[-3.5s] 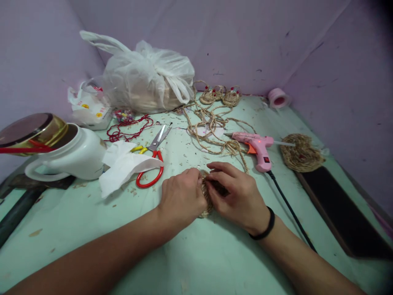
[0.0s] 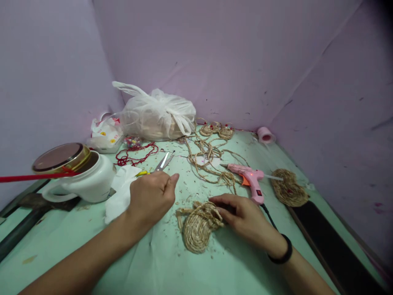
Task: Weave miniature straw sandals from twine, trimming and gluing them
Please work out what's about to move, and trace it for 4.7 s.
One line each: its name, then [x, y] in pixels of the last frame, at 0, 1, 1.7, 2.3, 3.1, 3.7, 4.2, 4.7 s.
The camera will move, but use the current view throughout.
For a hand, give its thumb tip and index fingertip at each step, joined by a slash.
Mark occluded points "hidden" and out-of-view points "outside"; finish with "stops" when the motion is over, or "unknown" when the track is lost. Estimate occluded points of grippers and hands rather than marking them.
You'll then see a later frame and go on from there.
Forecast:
woven straw sandal with loose twine ends: [200, 225] [213, 205] [216, 208] [213, 202] [208, 209] [209, 211] [208, 211] [202, 212]
red and yellow handled scissors: [157, 171] [157, 171] [154, 174] [156, 171] [178, 205] [178, 207] [151, 177] [151, 178]
white tissue: [120, 193] [119, 173] [158, 142] stops
left hand: [175, 176]/[171, 188] [175, 181]/[172, 186] [149, 188]/[146, 186] [155, 184]/[154, 168] [170, 219]/[184, 194] [172, 215]/[181, 211] [152, 181]/[149, 170] [194, 214]/[194, 223]
right hand: [217, 209]/[208, 203] [226, 197]/[225, 193] [226, 195]/[221, 188] [226, 193]/[221, 186] [225, 196]/[218, 191] [224, 196]/[217, 192] [221, 197]/[213, 190] [219, 197]/[210, 191]

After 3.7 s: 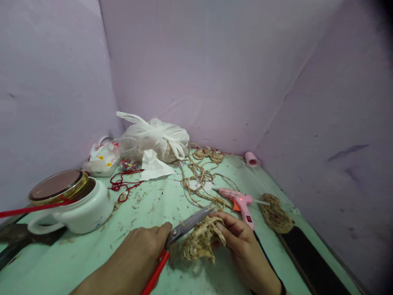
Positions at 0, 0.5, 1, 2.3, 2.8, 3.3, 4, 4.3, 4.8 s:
woven straw sandal with loose twine ends: [200, 240] [200, 240] [194, 242] [189, 254] [194, 261] [185, 235] [190, 230] [194, 235] [189, 243]
red and yellow handled scissors: [171, 237] [145, 203] stops
left hand: [164, 247]/[173, 242] [146, 208]/[144, 196] [186, 245]/[186, 255] [184, 234]/[175, 252] [185, 245]/[181, 236] [179, 237]/[170, 238] [195, 243]/[190, 240] [191, 244]/[183, 242] [185, 244]/[181, 248]
right hand: [214, 224]/[208, 219] [211, 225]/[204, 218] [210, 225]/[202, 218] [206, 232]/[201, 230] [207, 245]/[200, 250] [214, 229]/[201, 212] [206, 252]/[225, 274] [192, 252]/[208, 268] [200, 246]/[196, 242]

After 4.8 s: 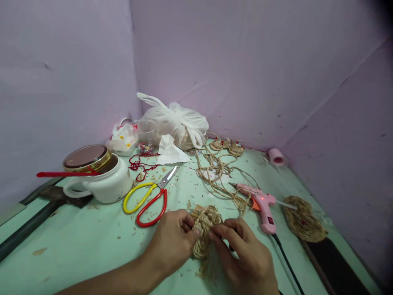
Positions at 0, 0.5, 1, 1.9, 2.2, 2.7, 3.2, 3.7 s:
woven straw sandal with loose twine ends: [204, 229] [204, 235] [197, 217] [195, 223] stops
pink hot glue gun: [261, 200] [261, 200] [262, 198] [246, 221] [245, 224] [239, 225] [244, 225] [238, 235]
left hand: [200, 230]/[196, 233] [204, 233]/[210, 222] [192, 214]/[191, 203] [190, 218]/[195, 207] [192, 219]/[197, 207] [191, 220]/[199, 208] stops
right hand: [216, 235]/[212, 231] [215, 236]/[212, 231] [264, 208]/[274, 226] [244, 241]/[233, 230] [244, 242]/[242, 249] [239, 241]/[247, 259] [243, 239]/[238, 244] [236, 252]/[227, 244]

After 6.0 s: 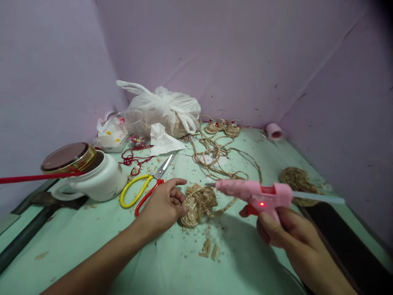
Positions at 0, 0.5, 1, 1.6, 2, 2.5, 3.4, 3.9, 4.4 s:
woven straw sandal with loose twine ends: [197, 206] [203, 204] [210, 197] [204, 196] [203, 197] [202, 196] [204, 198] [201, 199] [200, 199]
pink hot glue gun: [263, 197] [267, 170] stops
left hand: [189, 210]/[187, 184] [199, 207]/[182, 185] [198, 198]/[187, 174] [194, 209]/[200, 196] [196, 205]/[199, 204] [190, 204]/[192, 205] [194, 205]/[194, 205] [192, 206]/[194, 207] [191, 205]/[190, 208]
right hand: [260, 211]/[259, 228] [249, 200]/[249, 200] [228, 204]/[224, 172] [222, 202]/[215, 168] [218, 203]/[210, 174] [217, 203]/[207, 183] [217, 204]/[208, 189] [218, 206]/[207, 194] [219, 207]/[207, 197]

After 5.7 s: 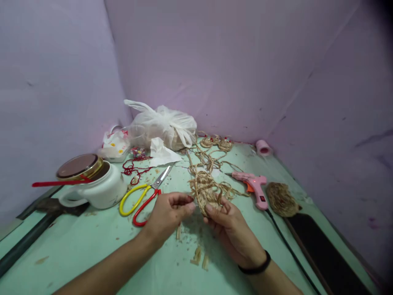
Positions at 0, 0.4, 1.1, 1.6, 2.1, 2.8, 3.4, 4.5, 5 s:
woven straw sandal with loose twine ends: [206, 193] [198, 200] [202, 228] [195, 214] [193, 215] [192, 217] [193, 228] [206, 245] [209, 244]
left hand: [197, 206]/[194, 204] [196, 208]/[189, 218] [198, 226]/[191, 231] [186, 206]/[188, 214] [190, 216]/[185, 201] [187, 201]/[179, 195] [183, 201]/[180, 193] [195, 227]/[197, 232] [195, 228]/[199, 230]
right hand: [205, 205]/[207, 195] [195, 216]/[196, 201] [213, 204]/[206, 205] [203, 208]/[200, 205] [202, 213]/[202, 216] [204, 206]/[201, 213] [204, 211]/[202, 218] [197, 206]/[208, 220] [203, 203]/[208, 220]

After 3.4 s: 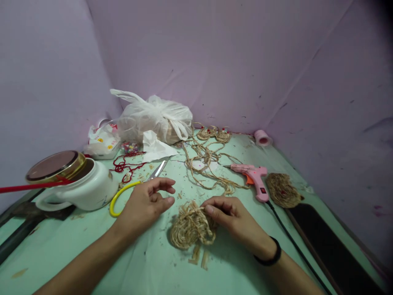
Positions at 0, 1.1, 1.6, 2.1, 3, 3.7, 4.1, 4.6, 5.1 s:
woven straw sandal with loose twine ends: [190, 227] [205, 245] [208, 244] [200, 201] [199, 199] [199, 188] [194, 203] [201, 207] [201, 208]
left hand: [178, 199]/[176, 189] [193, 226]/[195, 230] [193, 226]/[197, 228] [187, 199]/[187, 200] [191, 203]/[185, 211] [195, 202]/[188, 209] [178, 200]/[181, 182] [195, 209]/[191, 215] [193, 213]/[195, 213]
right hand: [202, 208]/[200, 215] [195, 203]/[207, 218] [201, 200]/[207, 217] [208, 201]/[213, 187] [215, 199]/[223, 178] [209, 199]/[211, 200] [202, 206]/[207, 208] [205, 211]/[204, 209] [204, 213]/[204, 215]

